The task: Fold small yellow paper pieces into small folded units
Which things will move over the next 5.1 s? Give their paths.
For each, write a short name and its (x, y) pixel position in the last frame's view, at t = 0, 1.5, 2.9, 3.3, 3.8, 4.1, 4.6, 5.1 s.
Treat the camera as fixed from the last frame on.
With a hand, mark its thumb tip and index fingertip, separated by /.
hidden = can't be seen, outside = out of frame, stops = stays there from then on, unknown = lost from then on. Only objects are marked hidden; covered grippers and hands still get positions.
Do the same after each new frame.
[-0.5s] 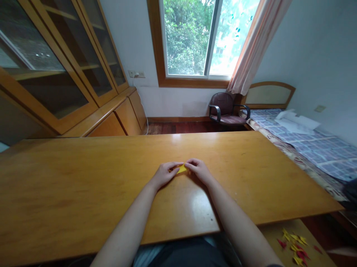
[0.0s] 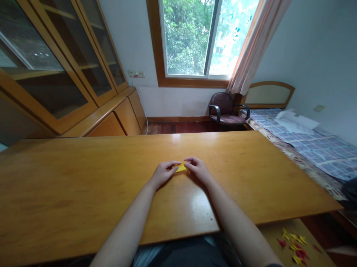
left hand: (178, 168)/(181, 164) (178, 166)/(180, 165) (176, 166)/(176, 166) (178, 167)/(178, 161) (180, 169)/(179, 171) stops
right hand: (185, 164)/(185, 162) (185, 165)/(184, 165) (183, 167)/(183, 167) (184, 166)/(185, 169) stops

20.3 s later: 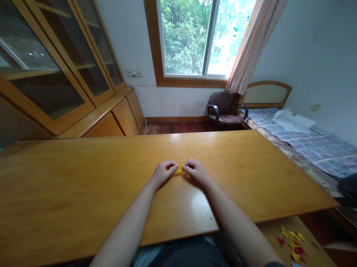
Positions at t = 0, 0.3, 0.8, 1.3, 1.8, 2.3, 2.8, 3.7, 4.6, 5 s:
left hand: (178, 166)/(178, 169) (176, 165)/(176, 169) (173, 161)/(173, 158) (174, 163)/(174, 158) (174, 162)/(176, 162) (176, 165)/(178, 162) (177, 165)/(179, 164) stops
right hand: (183, 167)/(185, 170) (185, 166)/(187, 169) (187, 163)/(189, 166) (186, 164)/(183, 157) (185, 163)/(185, 167) (184, 165)/(183, 159) (184, 166)/(182, 163) stops

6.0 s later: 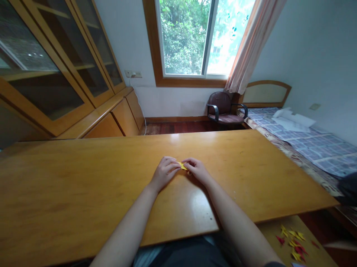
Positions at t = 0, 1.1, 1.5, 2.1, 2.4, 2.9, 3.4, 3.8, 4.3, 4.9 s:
left hand: (179, 169)/(181, 167) (179, 168)/(178, 170) (178, 167)/(178, 169) (176, 165)/(176, 167) (177, 167)/(178, 169) (170, 162)/(171, 164) (176, 164)/(177, 164) (179, 169)/(179, 171) (174, 163)/(174, 167) (174, 164)/(174, 167)
right hand: (184, 164)/(182, 164) (182, 168)/(181, 169) (184, 167)/(183, 169) (183, 165)/(183, 167) (182, 167)/(183, 170) (191, 160)/(192, 165) (186, 163)/(187, 167) (182, 168)/(182, 170) (190, 159)/(190, 162) (186, 163)/(186, 166)

